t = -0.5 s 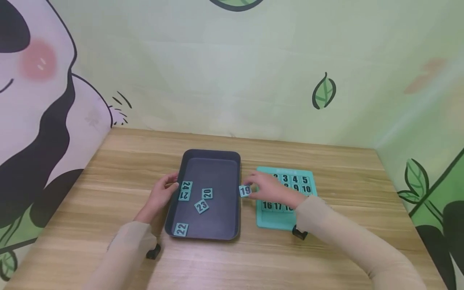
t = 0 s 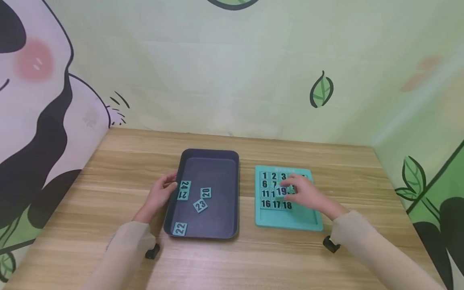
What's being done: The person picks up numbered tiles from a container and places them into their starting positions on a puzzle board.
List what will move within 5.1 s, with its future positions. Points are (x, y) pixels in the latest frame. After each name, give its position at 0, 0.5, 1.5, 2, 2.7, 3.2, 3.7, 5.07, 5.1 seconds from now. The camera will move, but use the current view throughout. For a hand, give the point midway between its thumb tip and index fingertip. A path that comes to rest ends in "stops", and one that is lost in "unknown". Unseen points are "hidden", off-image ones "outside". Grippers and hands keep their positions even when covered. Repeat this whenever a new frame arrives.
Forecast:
teal number 19 tile: (281, 191) (299, 202) (298, 206) stops
teal number 20 tile: (206, 193) (206, 193) (206, 193) (206, 193) (206, 193) (206, 193) (206, 193) (270, 182) (273, 182)
right hand: (275, 188) (292, 197) (288, 194) (266, 181) (226, 179) (208, 184) (205, 188) (265, 179) (267, 180)

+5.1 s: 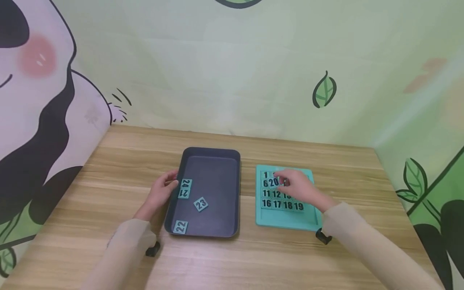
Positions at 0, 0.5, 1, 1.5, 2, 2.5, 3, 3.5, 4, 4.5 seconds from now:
teal number 20 tile: (274, 182) (300, 193) (311, 206) stops
right hand: (268, 179) (294, 189) (303, 200) (302, 201) (290, 186) (255, 175) (220, 174) (190, 179) (184, 188) (185, 192)

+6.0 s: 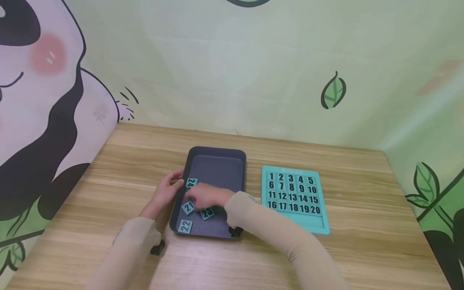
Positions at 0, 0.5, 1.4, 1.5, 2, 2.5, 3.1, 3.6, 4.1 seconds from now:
teal number 21 tile: (188, 207) (201, 198) (263, 191) (266, 195) (273, 210) (274, 215) stops
right hand: (192, 200) (203, 191) (260, 188) (263, 190) (269, 205) (270, 209) (267, 207) (247, 197) (215, 192)

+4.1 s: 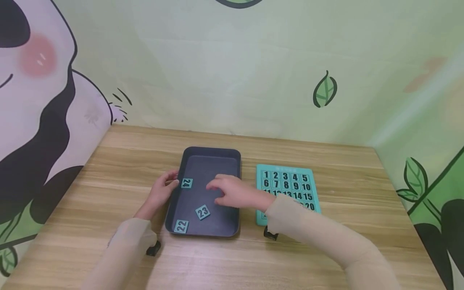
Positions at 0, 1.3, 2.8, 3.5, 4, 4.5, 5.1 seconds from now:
teal number 22 tile: (181, 226) (181, 226) (234, 194) (274, 201) (281, 211) (279, 214) (279, 214)
right hand: (210, 192) (184, 217) (234, 188) (270, 196) (277, 206) (276, 209) (269, 202)

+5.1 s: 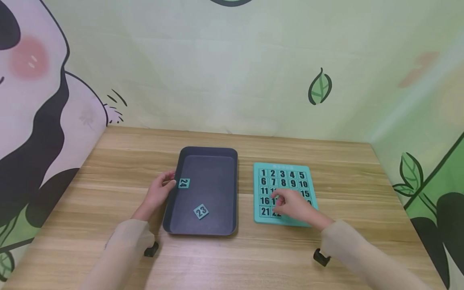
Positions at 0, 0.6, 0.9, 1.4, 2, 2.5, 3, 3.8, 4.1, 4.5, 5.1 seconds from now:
teal number 23 tile: (201, 211) (201, 211) (201, 211) (201, 211) (201, 215) (231, 202) (270, 202) (289, 212) stops
right hand: (266, 200) (226, 190) (210, 195) (200, 205) (202, 208) (229, 198) (263, 199) (282, 208) (280, 208) (276, 203) (250, 181)

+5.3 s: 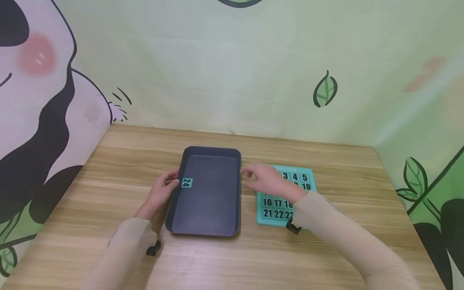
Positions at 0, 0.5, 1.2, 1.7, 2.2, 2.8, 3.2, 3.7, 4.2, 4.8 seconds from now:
teal number 24 tile: (187, 183) (187, 183) (186, 183) (186, 183) (188, 189) (188, 190) (186, 191) (192, 188) (213, 189) (255, 191)
right hand: (239, 176) (206, 172) (188, 177) (187, 181) (188, 183) (191, 186) (189, 188) (196, 185) (215, 186) (253, 188)

